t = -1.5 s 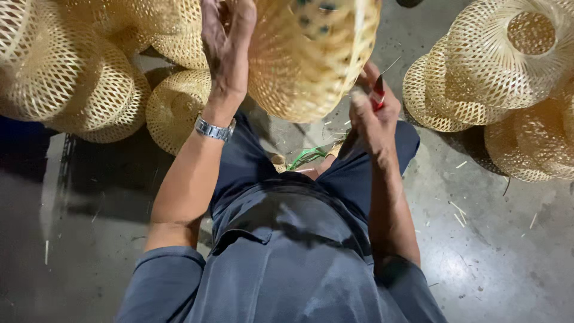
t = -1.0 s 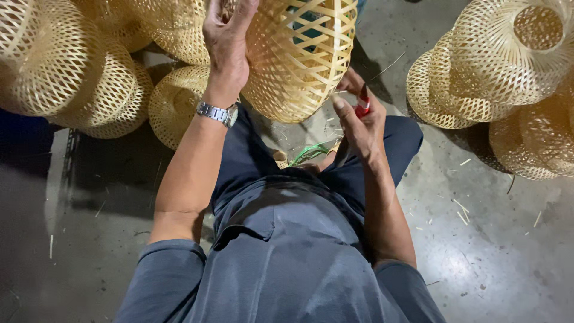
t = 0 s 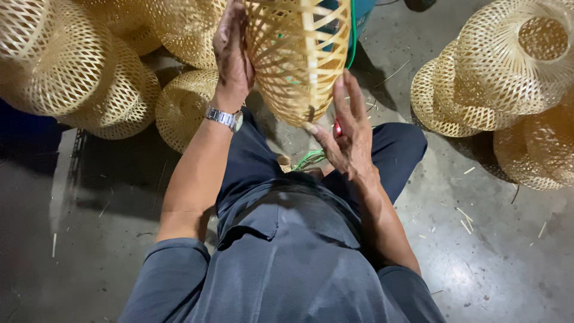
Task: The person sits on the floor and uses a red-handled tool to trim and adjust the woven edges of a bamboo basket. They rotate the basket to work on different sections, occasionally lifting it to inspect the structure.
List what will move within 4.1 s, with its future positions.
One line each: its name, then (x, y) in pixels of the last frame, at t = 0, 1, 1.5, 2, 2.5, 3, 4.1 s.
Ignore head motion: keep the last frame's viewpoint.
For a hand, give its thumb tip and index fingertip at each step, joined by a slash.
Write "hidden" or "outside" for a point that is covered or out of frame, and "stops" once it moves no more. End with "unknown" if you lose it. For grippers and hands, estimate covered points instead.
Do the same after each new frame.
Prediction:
large woven bamboo basket: (298, 47) (301, 41) (282, 42) (265, 27) (271, 9) (299, 19) (294, 62)
red-handled knife: (338, 129) (342, 125) (337, 140) (334, 155) (333, 157) (332, 153) (387, 104)
left hand: (231, 24)/outside (232, 28)/outside (286, 48)/(221, 3) (306, 73)/(239, 14) (319, 95)/(287, 35) (328, 112)/(300, 56) (201, 101)/(229, 87)
right hand: (310, 129)/(338, 80) (360, 96)/(332, 111) (338, 116)/(322, 122) (337, 135)/(326, 137) (339, 136)/(324, 142) (338, 133)/(321, 139) (378, 98)/(377, 96)

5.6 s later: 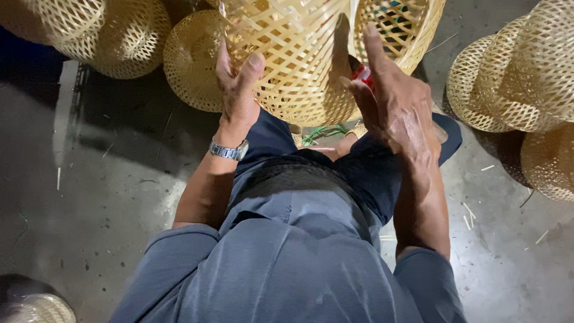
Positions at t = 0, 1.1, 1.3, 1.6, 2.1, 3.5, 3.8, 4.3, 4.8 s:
large woven bamboo basket: (323, 38) (329, 36) (327, 34) (319, 22) (326, 10) (329, 21) stops
red-handled knife: (364, 77) (405, 109) (392, 113) (320, 153) (341, 147) (357, 79) (353, 75) (379, 104) (346, 148)
left hand: (254, 66)/(234, 26) (271, 68)/(252, 27) (268, 63)/(246, 32) (265, 50)/(236, 33) (253, 48)/(248, 21) (285, 65)/(242, 30) (288, 70)/(245, 29) (288, 68)/(245, 30) (275, 58)/(255, 33)
right hand: (351, 88)/(377, 26) (356, 83)/(358, 35) (343, 95)/(330, 59) (302, 156)/(280, 135) (332, 144)/(330, 127) (345, 90)/(374, 38) (343, 88)/(364, 34) (341, 88)/(341, 47) (321, 141)/(307, 120)

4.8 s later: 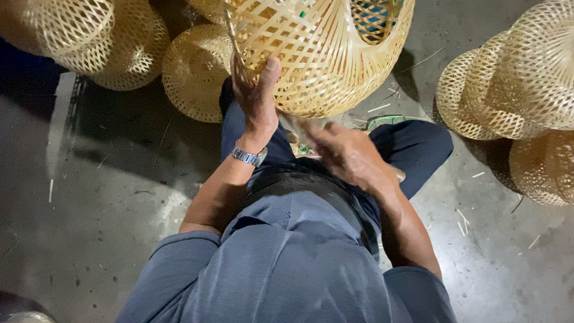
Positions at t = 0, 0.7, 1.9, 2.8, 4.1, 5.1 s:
large woven bamboo basket: (318, 31) (338, 36) (324, 31) (310, 21) (298, 22) (324, 25)
red-handled knife: (341, 153) (332, 86) (437, 142) (345, 136) hidden (345, 111)
left hand: (271, 66)/(252, 42) (300, 79)/(266, 39) (251, 66)/(243, 42) (252, 84)/(237, 57) (249, 77)/(226, 51) (254, 65)/(244, 36)
right hand: (316, 146)/(303, 125) (327, 99)/(336, 39) (479, 86)/(509, 71) (351, 90)/(383, 51) (344, 102)/(352, 78) (331, 116)/(369, 67)

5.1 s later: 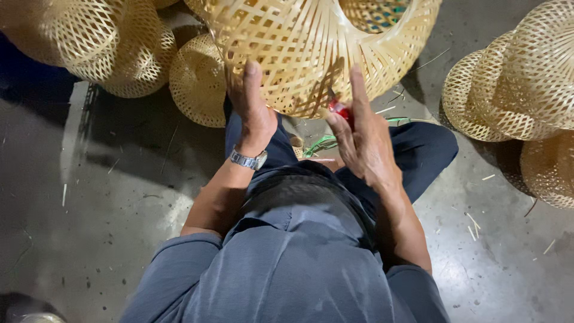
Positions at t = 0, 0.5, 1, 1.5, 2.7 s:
large woven bamboo basket: (318, 29) (301, 25) (306, 25) (306, 21) (273, 75)
red-handled knife: (341, 111) (324, 100) (372, 118) (405, 131) (377, 99)
left hand: (250, 70)/(241, 43) (266, 77)/(228, 49) (242, 75)/(234, 56) (200, 63)/(214, 39) (162, 79)/(188, 60)
right hand: (327, 117)/(362, 67) (316, 94)/(338, 51) (369, 86)/(386, 62) (423, 100)/(409, 107) (362, 102)/(358, 86)

